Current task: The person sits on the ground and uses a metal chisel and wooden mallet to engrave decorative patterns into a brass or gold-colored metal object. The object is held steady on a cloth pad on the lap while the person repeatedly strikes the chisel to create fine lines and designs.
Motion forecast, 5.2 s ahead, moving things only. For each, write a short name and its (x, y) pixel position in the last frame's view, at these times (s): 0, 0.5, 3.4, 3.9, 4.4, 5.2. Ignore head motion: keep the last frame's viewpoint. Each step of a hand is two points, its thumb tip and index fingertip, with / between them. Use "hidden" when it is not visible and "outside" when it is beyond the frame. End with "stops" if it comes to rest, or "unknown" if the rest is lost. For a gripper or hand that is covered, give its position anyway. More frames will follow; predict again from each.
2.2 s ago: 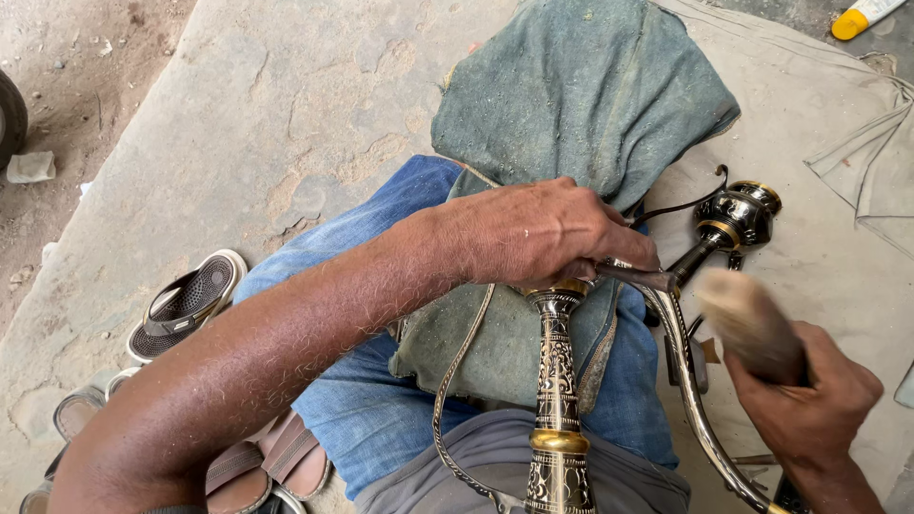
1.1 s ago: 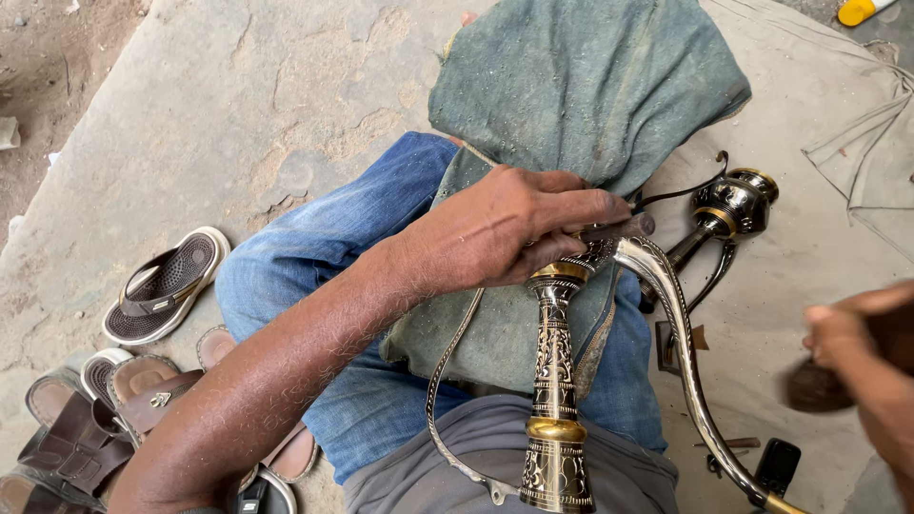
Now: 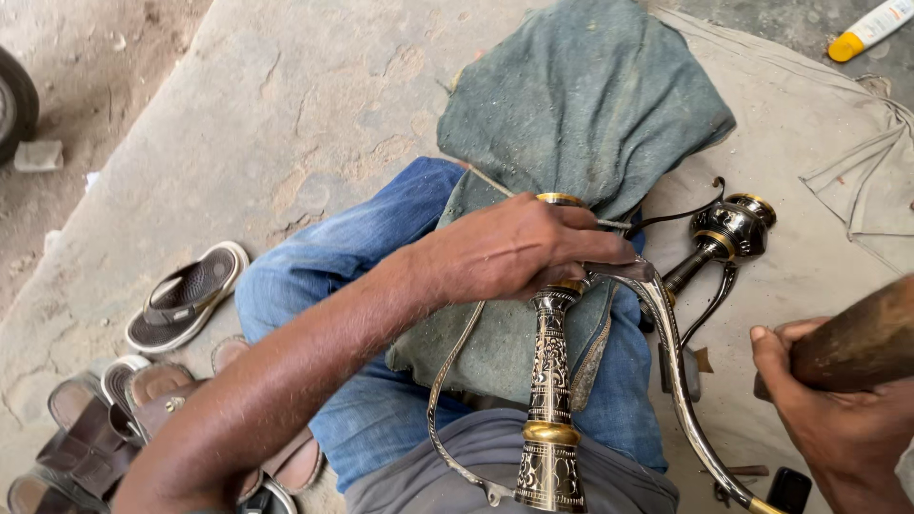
wooden mallet stick: (853, 347) (724, 336) hidden (631, 270) (617, 327) (616, 333)
metal chisel: (614, 270) (620, 300) hidden hidden hidden (657, 211)
left hand: (581, 283)/(634, 255) (601, 276)/(656, 294) unknown
right hand: (756, 336)/(774, 341) (732, 327)/(758, 321) unknown

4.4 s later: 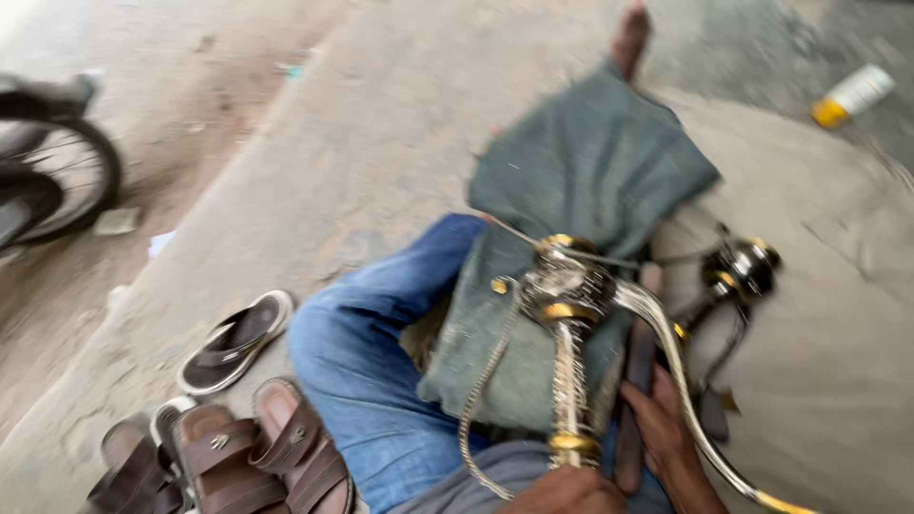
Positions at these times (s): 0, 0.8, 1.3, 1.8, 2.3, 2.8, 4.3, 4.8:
wooden mallet stick: (638, 374) (637, 378) (753, 365) (705, 324) (695, 328) (820, 330) (718, 308) (807, 364)
metal chisel: hidden (656, 255) (659, 282) (667, 294) (659, 275) (647, 265) (620, 263) (602, 252)
right hand: (625, 378)/(625, 355) (621, 400)/(623, 376) (670, 411)/(687, 388) (680, 394)/(696, 369) (710, 384)/(720, 347) (753, 354)/(777, 319) (796, 363)/(800, 320) (779, 310)/(777, 312)

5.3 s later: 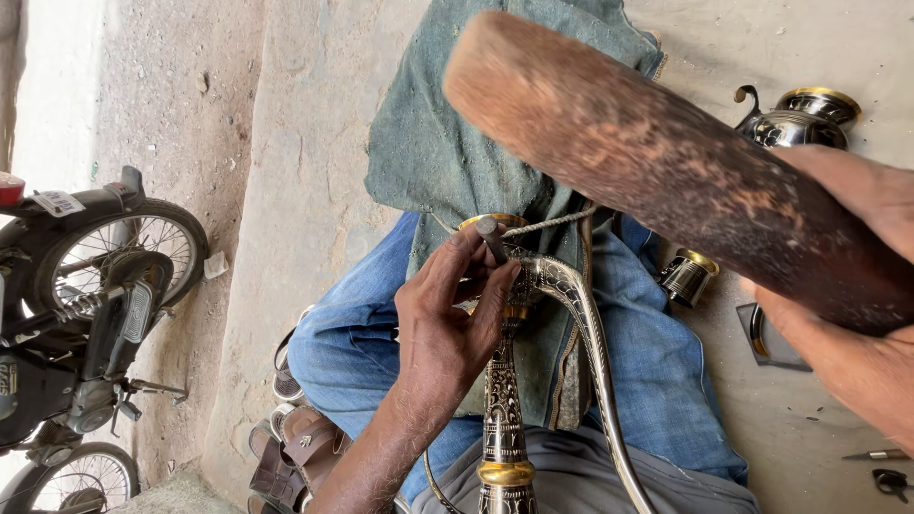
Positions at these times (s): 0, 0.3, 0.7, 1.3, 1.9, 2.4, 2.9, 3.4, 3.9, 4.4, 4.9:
wooden mallet stick: (685, 174) (624, 214) (596, 253) (695, 229) (745, 344) (715, 343) (732, 347) (810, 341) (736, 292) (839, 281) (753, 132)
metal chisel: (493, 241) (484, 260) (469, 300) (433, 290) (598, 246) (605, 257) (606, 262) (596, 241) (577, 224) (545, 197) (538, 196)
left hand: (512, 268)/(493, 223) (508, 278)/(488, 248) (500, 285)/(482, 259) (490, 272)/(468, 254) (565, 270)/(602, 244) (563, 279)/(603, 266) (563, 284)/(598, 271) (561, 267)/(600, 232) (552, 256)/(574, 217) (535, 239)/(536, 207) (529, 240)/(529, 198)
right hand: (757, 229)/(737, 201) (749, 294)/(708, 193) (760, 330)/(720, 214) (794, 313)/(796, 239) (686, 402)/(696, 357) (684, 436)/(697, 404) (681, 436)/(696, 406) (740, 378)/(749, 363) (737, 376)/(744, 334) (760, 319)/(779, 273) (741, 263)/(766, 193)

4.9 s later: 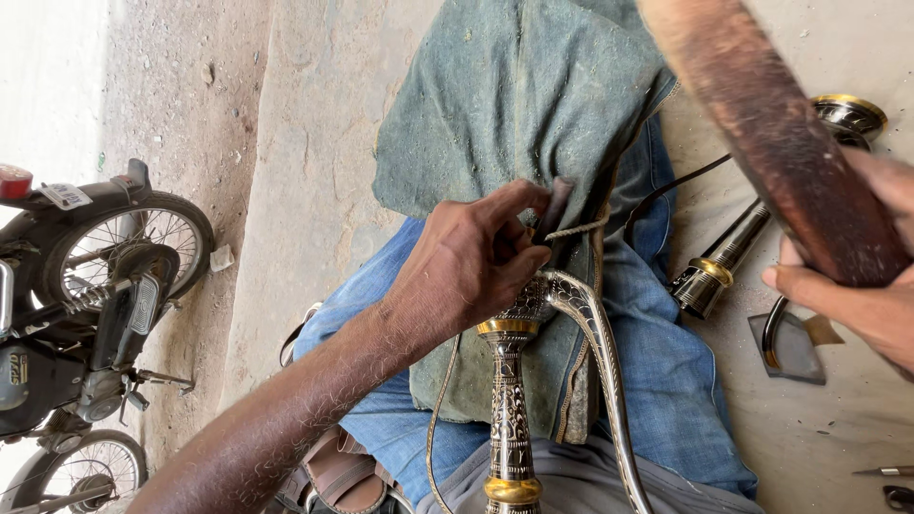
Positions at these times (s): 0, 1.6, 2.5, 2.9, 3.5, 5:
wooden mallet stick: (778, 143) hidden (842, 242) (807, 246) (762, 234) (861, 242)
metal chisel: (553, 210) (448, 266) (554, 207) (582, 212) (585, 221) (515, 232)
left hand: (543, 255)/(543, 212) (489, 279)/(470, 269) (547, 247)/(546, 224) (559, 246)/(573, 217) (554, 258)/(570, 222) (533, 271)/(530, 242)

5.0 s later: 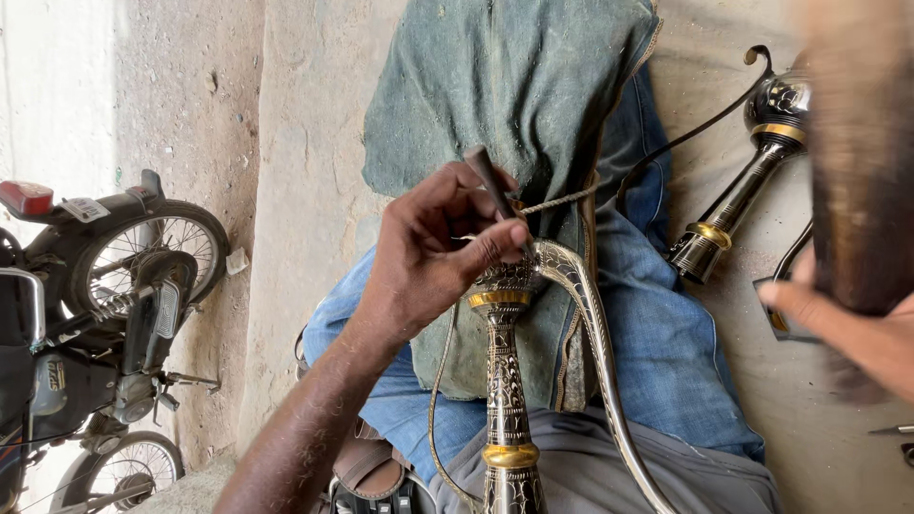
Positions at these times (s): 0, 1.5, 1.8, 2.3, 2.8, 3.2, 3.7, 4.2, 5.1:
wooden mallet stick: (861, 186) (655, 294) (646, 302) (884, 258) (693, 324) (711, 332) (788, 314) (782, 309) (773, 334)
metal chisel: (498, 197) (494, 267) (489, 291) (560, 254) (581, 275) (592, 284) (597, 257) (597, 264) (438, 245)
left hand: (519, 235)/(513, 206) (517, 291)/(504, 256) (521, 294)/(519, 269) (542, 286)/(561, 236) (545, 281)/(600, 261) (552, 282)/(607, 261) (554, 253)/(605, 233) (551, 265)/(613, 239) (452, 280)/(447, 242)
right hand: (765, 289)/(789, 270) (745, 366)/(751, 309) (740, 361)/(760, 323) (749, 337)/(770, 335) (704, 396)/(736, 380) (703, 409)/(730, 394) (706, 400)/(721, 373) (695, 405)/(714, 380) (712, 382)/(726, 360)

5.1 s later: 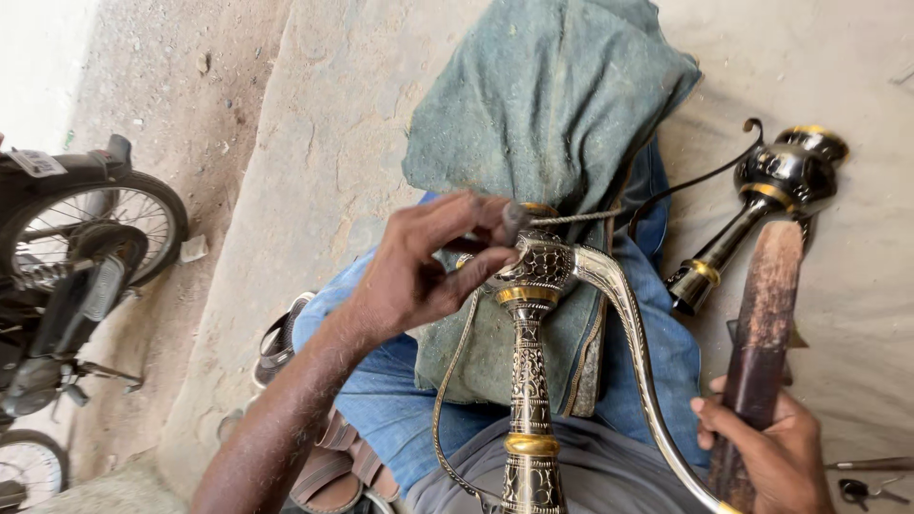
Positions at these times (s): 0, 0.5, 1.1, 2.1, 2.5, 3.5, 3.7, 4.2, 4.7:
wooden mallet stick: (757, 364) (780, 260) (754, 294) (772, 279) (866, 318) (804, 298) (801, 325) (851, 380) (747, 330)
metal chisel: (508, 228) (455, 417) (454, 438) (468, 256) (595, 205) (587, 233) (591, 244) (581, 274) (540, 201)
left hand: (515, 263)/(518, 226) (480, 432)/(469, 411) (487, 421)/(462, 414) (477, 295)/(475, 257) (556, 241)/(593, 186) (544, 249)/(597, 200) (559, 258)/(604, 217) (554, 272)/(596, 260) (528, 240)/(547, 181)
right hand: (700, 405)/(713, 386) (704, 362)/(715, 339) (692, 364)/(699, 336) (714, 353)/(741, 312) (766, 329)/(795, 293) (775, 346)/(800, 321) (776, 377)/(803, 356) (767, 406)/(794, 395) (709, 408)/(745, 364)

